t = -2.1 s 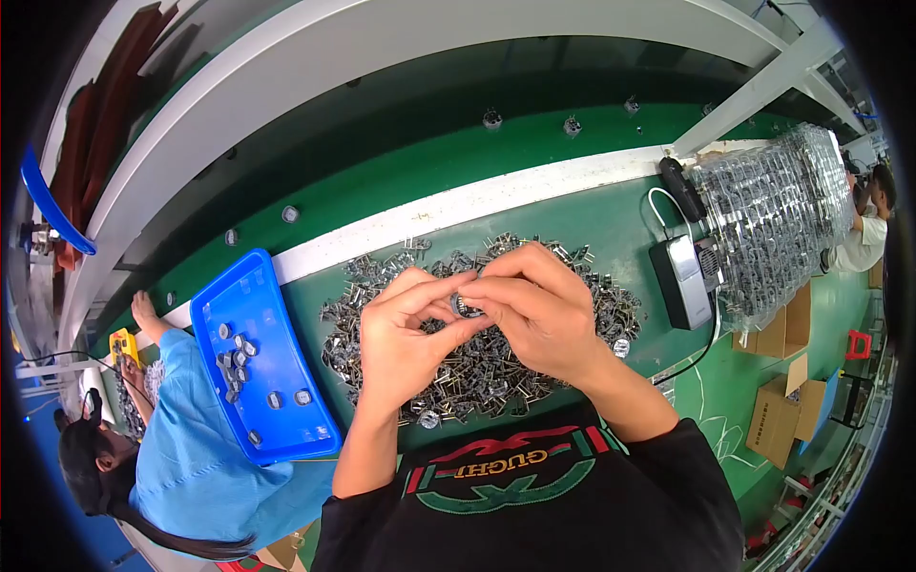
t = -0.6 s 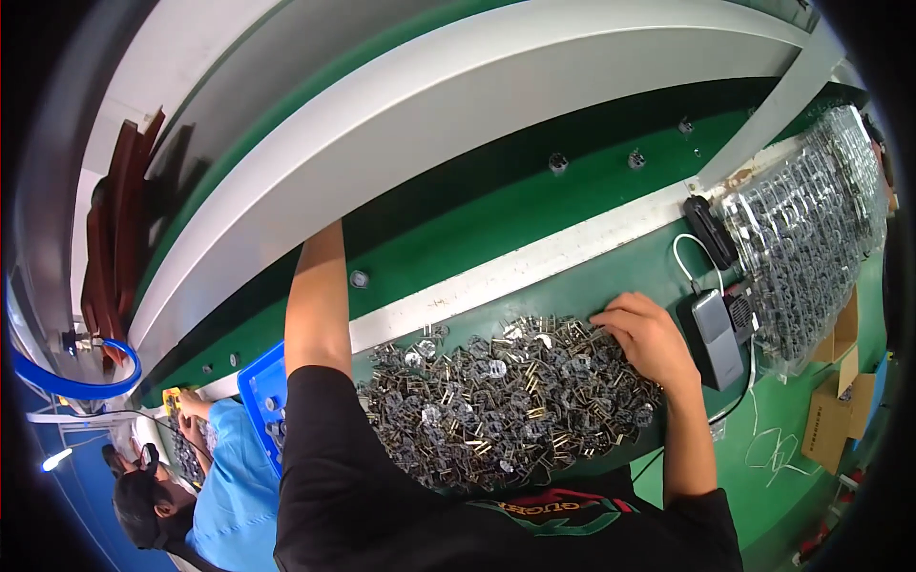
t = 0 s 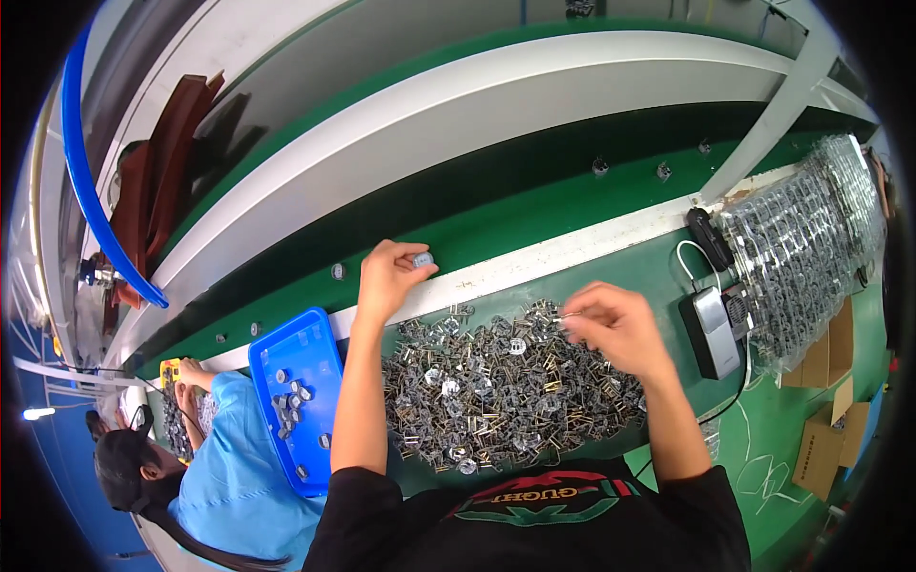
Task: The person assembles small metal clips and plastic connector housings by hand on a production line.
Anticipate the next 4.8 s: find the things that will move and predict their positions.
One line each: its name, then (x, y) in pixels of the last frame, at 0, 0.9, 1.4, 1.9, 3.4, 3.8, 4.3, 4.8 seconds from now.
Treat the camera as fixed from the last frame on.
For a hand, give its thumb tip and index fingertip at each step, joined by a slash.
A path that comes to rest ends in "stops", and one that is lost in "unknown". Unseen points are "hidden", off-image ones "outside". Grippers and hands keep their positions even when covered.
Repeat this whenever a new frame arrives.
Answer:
round grey plastic housing: (422, 260) (536, 317) hidden hidden hidden hidden hidden hidden
round grey plastic housing: (338, 270) (338, 270) (375, 252) (393, 244) (508, 327) hidden hidden hidden
round grey plastic housing: (256, 329) (256, 329) (256, 329) (256, 329) (256, 329) (256, 329) (256, 329) (353, 284)
two-pin metal clip: hidden hidden hidden (661, 326) (504, 327) hidden hidden hidden
left hand: (425, 276)/(424, 251) (510, 345)/(518, 311) (399, 143)/(392, 136) (393, 242)/(384, 223) (509, 349)/(509, 309) (375, 163)/(371, 161) (346, 168)/(346, 176) (364, 294)/(362, 280)
right hand: (569, 321)/(567, 311) (540, 341)/(526, 320) (639, 333)/(650, 337) (667, 317)/(669, 321) (532, 334)/(522, 319) (629, 306)/(619, 292) (610, 323)/(606, 314) (611, 302)/(598, 287)

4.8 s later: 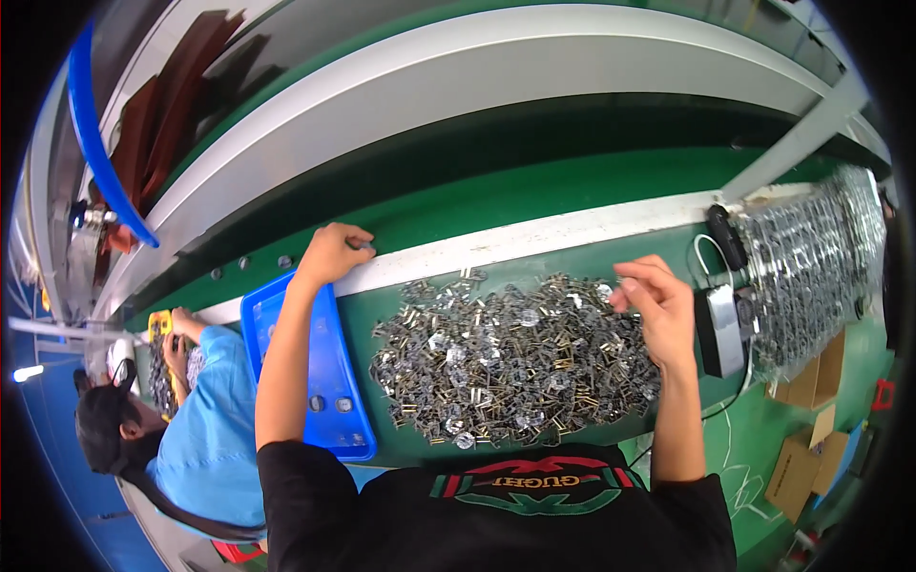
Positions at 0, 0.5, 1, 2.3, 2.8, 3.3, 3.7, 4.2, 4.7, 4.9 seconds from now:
round grey plastic housing: (358, 243) (449, 260) (548, 299) hidden hidden hidden hidden hidden hidden hidden
round grey plastic housing: (285, 262) (285, 262) (285, 262) (285, 262) (285, 262) (391, 240) (555, 326) (574, 339) (569, 337) (597, 299)
two-pin metal clip: (615, 290) (589, 277) (562, 313) hidden hidden hidden hidden hidden hidden hidden
two-pin metal clip: hidden hidden hidden hidden hidden (662, 294) (540, 313) (543, 342) (540, 342) hidden
left hand: (365, 257)/(363, 242) (408, 261)/(422, 232) (501, 329)/(499, 282) (454, 92)/(452, 93) (390, 181)/(383, 171) (390, 243)/(396, 234) (521, 314)/(526, 280) (537, 367)/(558, 314) (536, 363)/(555, 316) (548, 331)/(559, 292)
right hand: (624, 285)/(613, 268) (586, 286)/(576, 264) (565, 321)/(571, 304) (652, 317)/(646, 306) (654, 322)/(652, 313) (666, 296)/(657, 286) (546, 323)/(544, 305) (557, 340)/(557, 327) (552, 338)/(549, 327) (566, 321)/(561, 300)

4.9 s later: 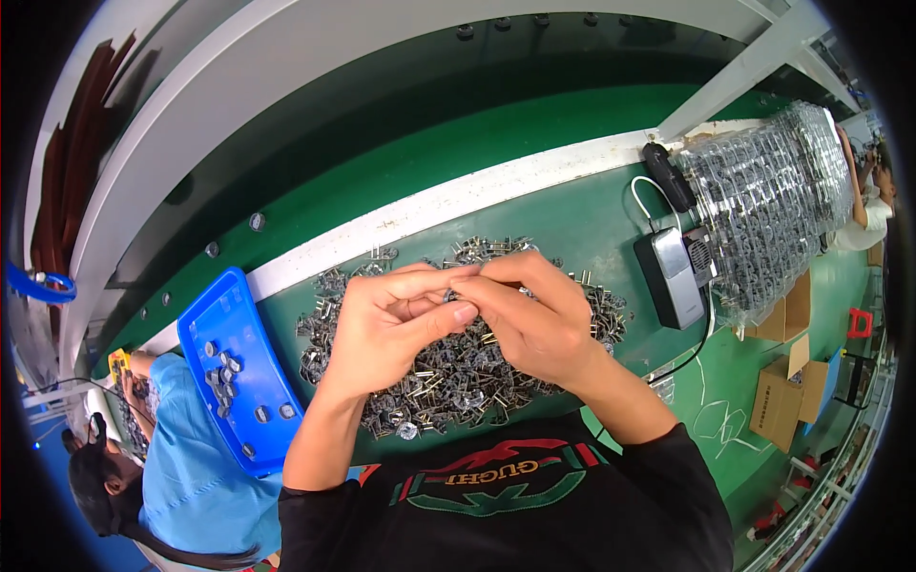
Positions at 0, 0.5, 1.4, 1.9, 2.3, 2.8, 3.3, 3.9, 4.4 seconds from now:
round grey plastic housing: (256, 222) (256, 222) (295, 209) (323, 202) (440, 268) (471, 307) (445, 214) hidden hidden
round grey plastic housing: (212, 249) (212, 249) (212, 249) (212, 249) (212, 249) (212, 249) (212, 249) (212, 249) (297, 185)
two-pin metal clip: hidden hidden hidden (582, 260) (520, 275) (473, 301) hidden hidden hidden
left hand: (465, 310)/(472, 264) (398, 41)/(397, 44) (294, 217)/(291, 199) (326, 205)/(329, 188) (457, 283)/(433, 235) (488, 322)/(469, 276) (420, 217)/(425, 198) (304, 99)/(299, 92) (338, 194)/(331, 176)
right hand: (485, 296)/(469, 275) (583, 282)/(592, 276) (566, 281)/(570, 271) (582, 273)/(582, 264) (530, 282)/(527, 263) (495, 300)/(492, 284) (538, 281)/(524, 249) (597, 305)/(595, 295) (610, 290)/(594, 283)

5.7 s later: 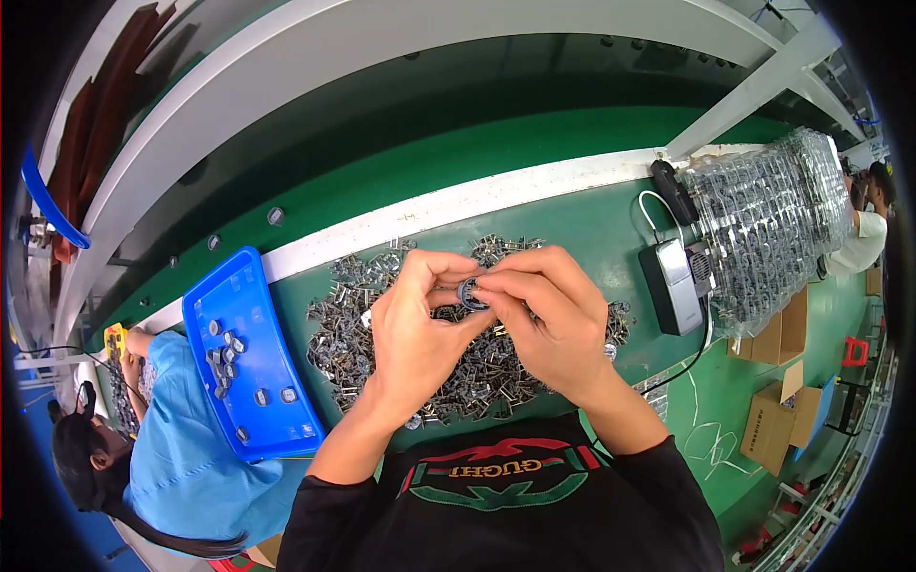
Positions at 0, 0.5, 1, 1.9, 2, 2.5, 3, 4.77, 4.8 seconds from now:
round grey plastic housing: (471, 293) (504, 250) hidden hidden hidden hidden hidden hidden hidden
round grey plastic housing: (275, 216) (275, 216) (297, 206) (339, 189) (347, 191) (504, 282) (486, 287) hidden hidden
two-pin metal clip: hidden hidden hidden hidden hidden (523, 292) (533, 274) hidden hidden
left hand: (493, 304)/(462, 266) (449, 273)/(448, 237) (381, 65)/(372, 58) (339, 200)/(334, 182) (349, 204)/(344, 183) (510, 304)/(500, 252) (490, 311)/(483, 253) (343, 99)/(333, 85) (350, 113)/(341, 99)
right hand: (485, 291)/(491, 280) (491, 280)/(479, 249) (628, 328)/(620, 306) (637, 297)/(627, 279) (631, 295)/(619, 274) (528, 304)/(522, 279) (529, 285)/(544, 271) (622, 308)/(614, 292) (626, 307)/(619, 291)

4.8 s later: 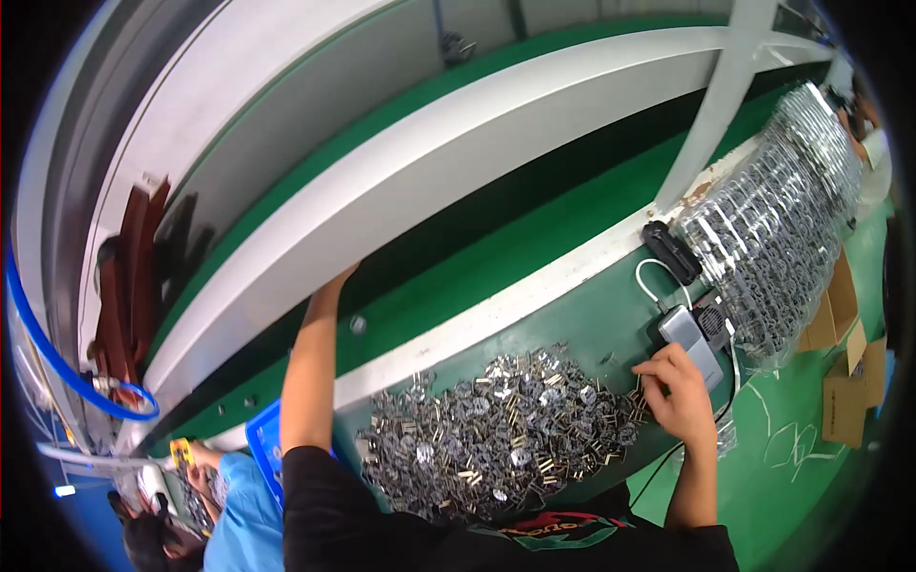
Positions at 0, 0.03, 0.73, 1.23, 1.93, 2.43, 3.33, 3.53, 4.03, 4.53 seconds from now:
round grey plastic housing: (358, 325) (358, 325) (426, 383) (425, 438) (449, 388) hidden hidden hidden hidden hidden
round grey plastic housing: (250, 400) (250, 400) (250, 400) (250, 400) (250, 400) (306, 356) (384, 298) (416, 313) (488, 396) (485, 422)
two-pin metal clip: hidden hidden (497, 399) (481, 407) hidden hidden hidden hidden hidden hidden
two-pin metal clip: hidden hidden hidden hidden hidden hidden (555, 352) (523, 372) (505, 392) (499, 412)
left hand: (365, 233)/(354, 220) (374, 246)/(363, 232) (454, 382)/(449, 349) (483, 430)/(478, 393) (450, 385)/(450, 364) (400, 173)/(398, 173) (396, 308)/(377, 285) (430, 319)/(419, 299) (489, 398)/(494, 369) (500, 432)/(489, 392)
right hand: (644, 387)/(633, 375) (648, 385)/(639, 373) (508, 405)/(494, 390) (491, 407)/(487, 398) (557, 393)/(528, 376) (623, 381)/(624, 373) (561, 356)/(564, 349) (531, 377)/(532, 366) (511, 383)/(507, 380) (513, 416)/(503, 407)

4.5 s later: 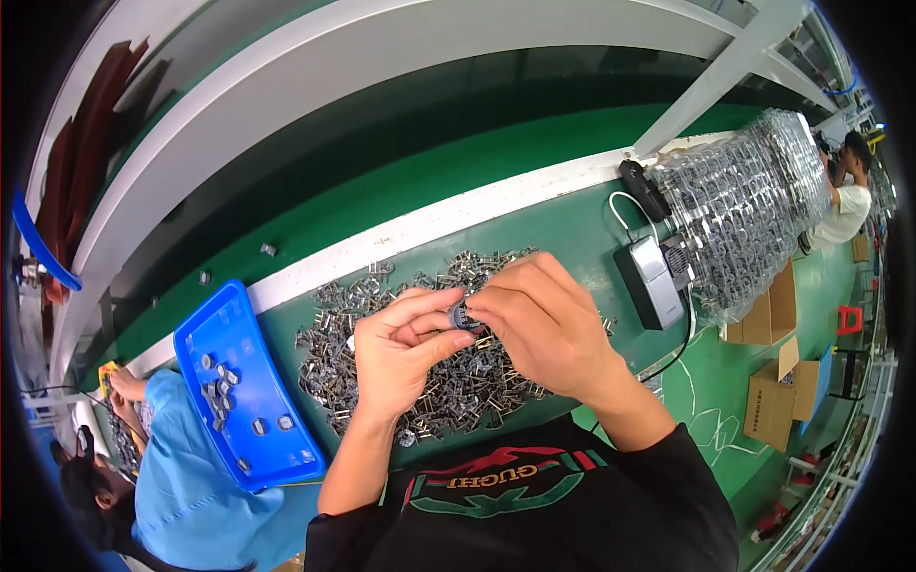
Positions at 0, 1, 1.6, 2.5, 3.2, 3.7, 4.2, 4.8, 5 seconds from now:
round grey plastic housing: (268, 249) hidden (310, 219) (423, 287) (373, 334) (400, 348) (419, 356) (376, 212) (378, 177)
two-pin metal clip: hidden hidden hidden (462, 290) (435, 302) (427, 316) (431, 354) hidden hidden
left hand: (464, 339)/(455, 290) (298, 124)/(295, 126) (322, 232)/(323, 213) (440, 298)/(420, 271) (400, 347)/(381, 311) (431, 357)/(417, 318) (437, 371)/(430, 331) (374, 212)/(372, 200) (376, 173)/(371, 168)
right hand: (488, 314)/(485, 297) (609, 327)/(604, 303) (592, 273)/(582, 255) (481, 308)/(467, 276) (451, 306)/(436, 300) (436, 331)/(431, 307) (454, 355)/(420, 330) (525, 265)/(514, 251) (521, 267)/(517, 258)

